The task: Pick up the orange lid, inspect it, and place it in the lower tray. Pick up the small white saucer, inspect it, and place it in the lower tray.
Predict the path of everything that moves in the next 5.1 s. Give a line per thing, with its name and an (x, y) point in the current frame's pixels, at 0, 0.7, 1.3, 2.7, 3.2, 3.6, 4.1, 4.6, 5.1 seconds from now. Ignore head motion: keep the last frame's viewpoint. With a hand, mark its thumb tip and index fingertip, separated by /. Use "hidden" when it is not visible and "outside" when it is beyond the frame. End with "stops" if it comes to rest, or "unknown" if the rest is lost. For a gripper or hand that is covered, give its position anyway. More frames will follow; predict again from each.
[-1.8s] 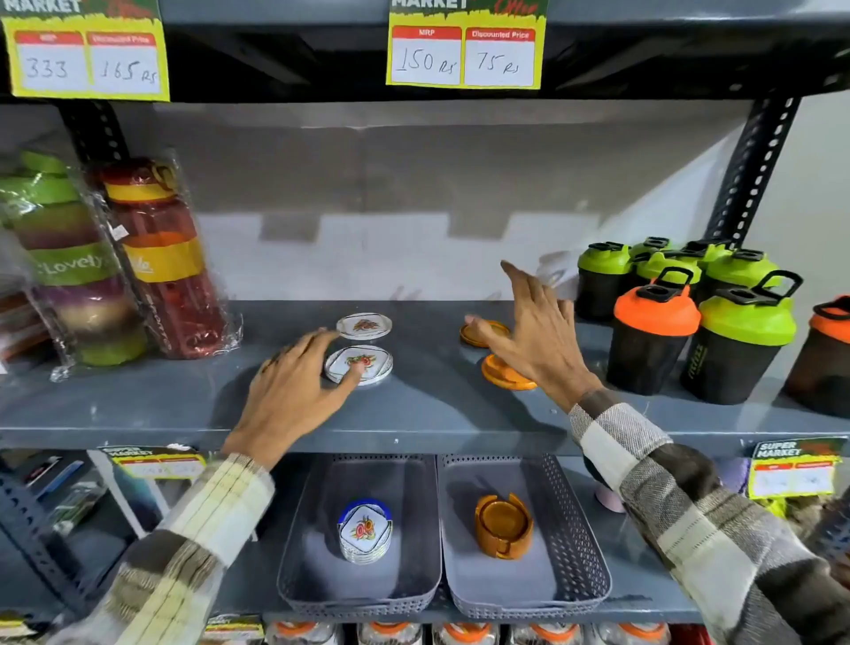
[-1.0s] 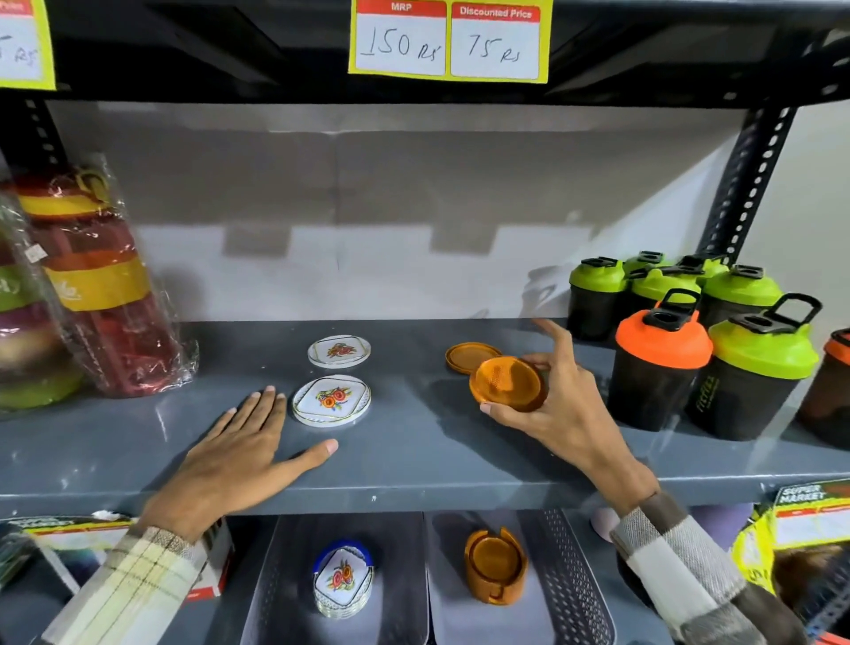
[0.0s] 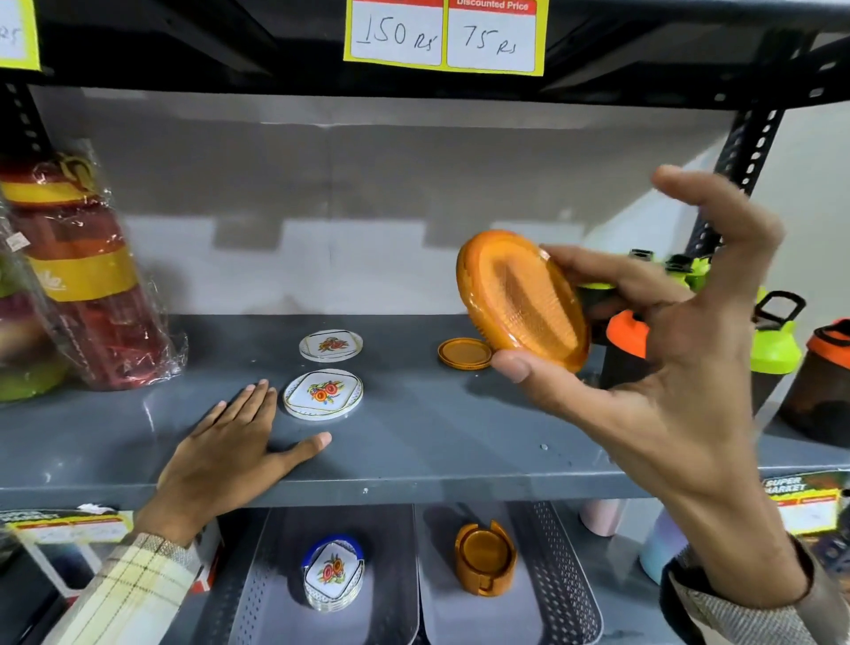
orange round lid: (522, 303) (478, 560) (481, 544) stops
small white floral saucer: (323, 394) (323, 394) (323, 394) (323, 394) (319, 395) (347, 345) (346, 347) (344, 351) (296, 585)
right hand: (492, 353)/(646, 188) (455, 578)/(493, 542) (462, 565)/(491, 518) (419, 379)/(440, 338) (304, 427)/(330, 349) (332, 397)/(381, 292) unknown

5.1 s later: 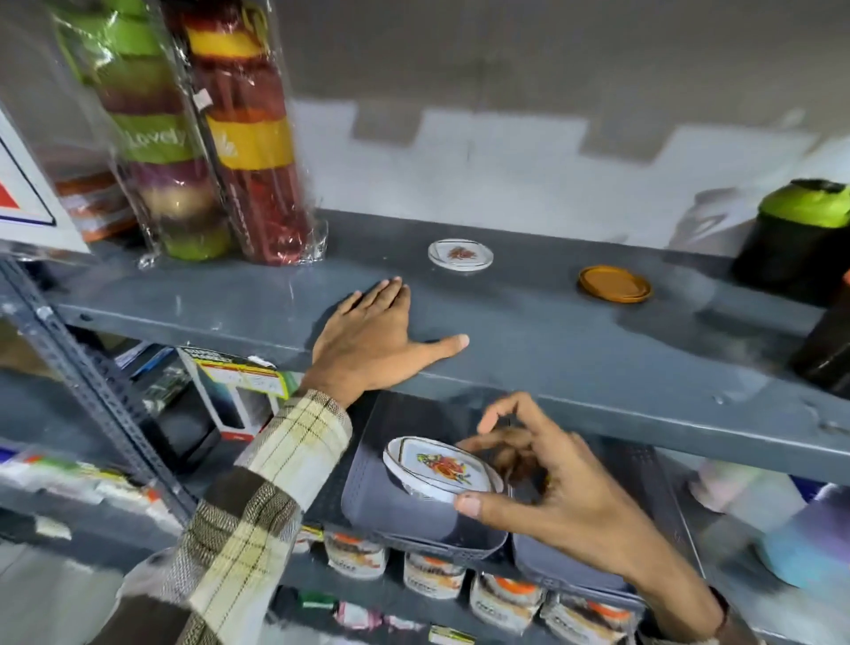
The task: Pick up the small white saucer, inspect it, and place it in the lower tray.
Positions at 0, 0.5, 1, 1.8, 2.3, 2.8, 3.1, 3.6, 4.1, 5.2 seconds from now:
small white floral saucer: (442, 468) (423, 471) (423, 473) (425, 461) (432, 452) stops
small white floral saucer: (460, 254) (460, 254) (460, 254) (460, 254) (460, 254) (460, 254) (460, 254) (462, 247) (480, 163) (434, 490)
right hand: (449, 509)/(480, 424) (406, 494)/(433, 459) (407, 499)/(430, 461) (407, 486)/(431, 439) (473, 442)/(492, 397) (461, 236)/(485, 192) (447, 263)/(483, 212) (449, 259)/(490, 210) (456, 237)/(557, 136) (429, 529)/(462, 499)

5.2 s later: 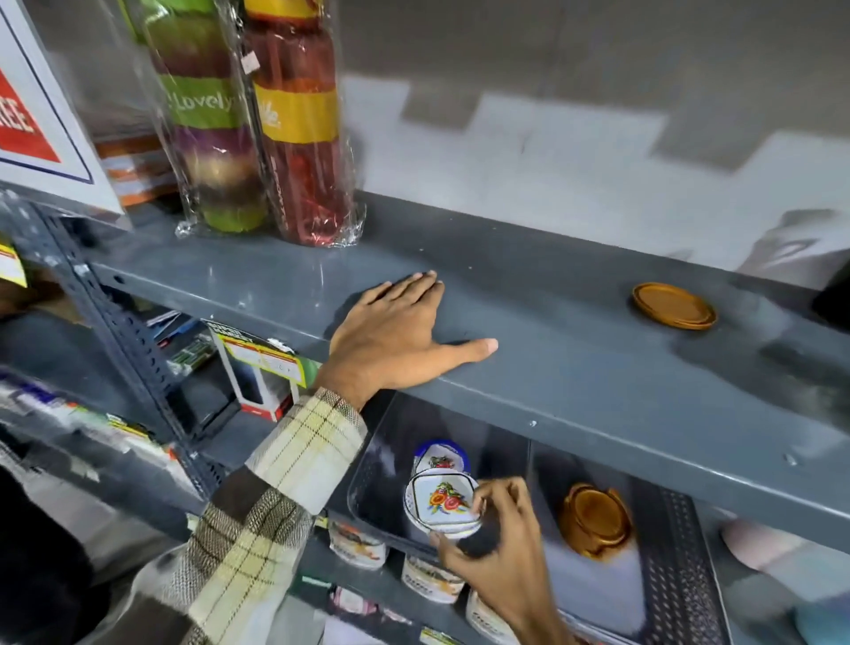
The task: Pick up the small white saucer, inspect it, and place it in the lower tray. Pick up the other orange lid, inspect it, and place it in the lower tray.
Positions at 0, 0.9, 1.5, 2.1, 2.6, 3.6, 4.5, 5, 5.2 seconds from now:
small white floral saucer: (444, 501) (437, 479) (436, 474) (439, 467) stops
orange round lid: (675, 306) (675, 306) (675, 306) (675, 306) (675, 306) (672, 304) outside outside outside
right hand: (434, 542)/(473, 516) (417, 506)/(446, 468) (422, 501)/(448, 441) (425, 488)/(443, 424) (470, 563)/(488, 415) (645, 309)/(739, 245) (846, 285)/outside outside outside

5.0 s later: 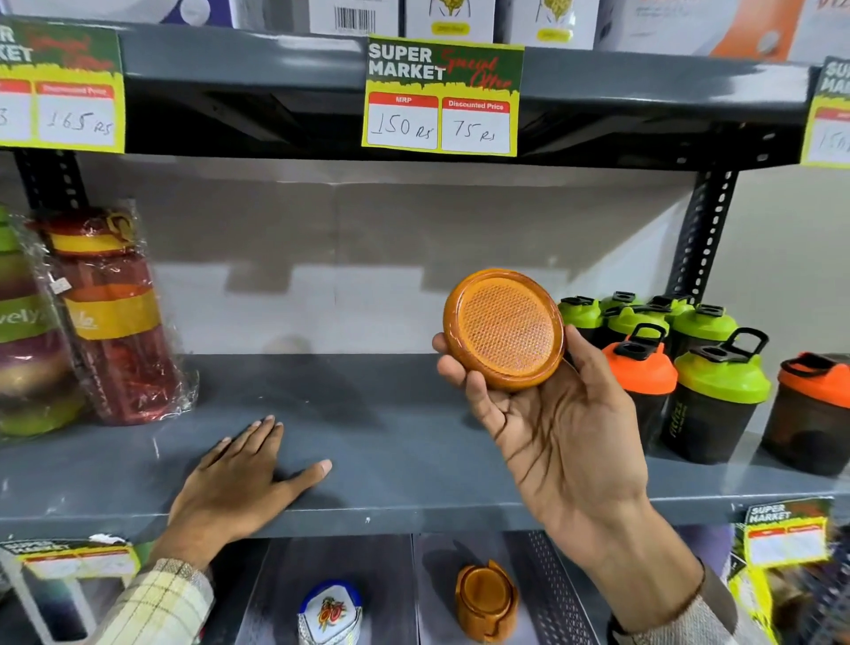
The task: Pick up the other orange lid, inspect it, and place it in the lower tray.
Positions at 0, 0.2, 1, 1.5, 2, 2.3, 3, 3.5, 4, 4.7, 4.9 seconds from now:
orange round lid: (503, 328) (508, 332) (512, 550) (488, 608) (485, 599) (485, 595) (485, 586) (484, 586) (476, 586) (469, 588) (469, 588)
right hand: (563, 322)/(484, 303) (568, 325)/(490, 307) (551, 525)/(511, 519) (510, 605)/(503, 605) (494, 607)/(501, 596) (496, 602)/(509, 596) (498, 592)/(516, 591) (485, 581)/(512, 580) (500, 633)/(466, 543) (491, 627)/(457, 533) (425, 619)/(411, 527)

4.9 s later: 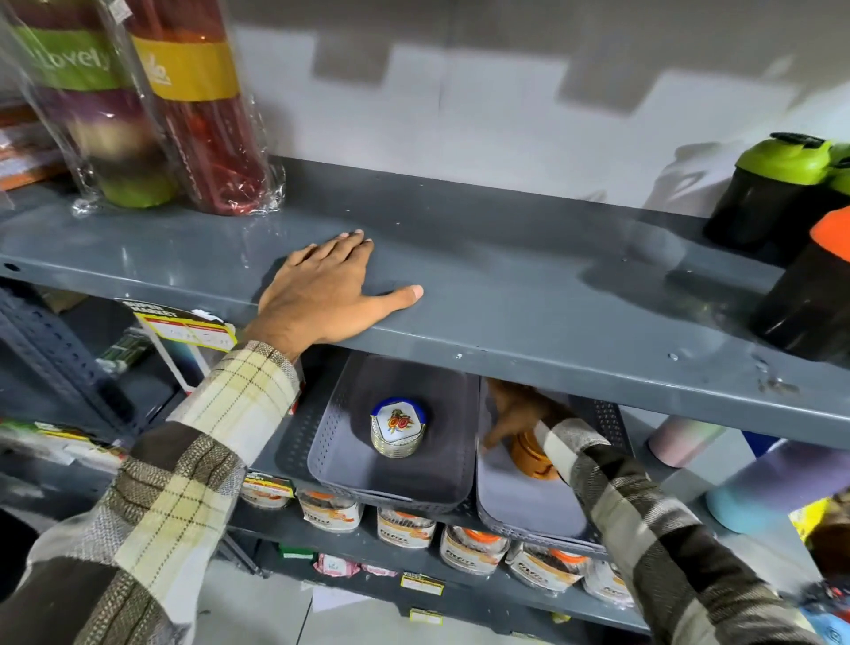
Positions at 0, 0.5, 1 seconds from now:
right hand: (484, 450)/(482, 372) (390, 469)/(380, 386) (389, 460)/(380, 394)

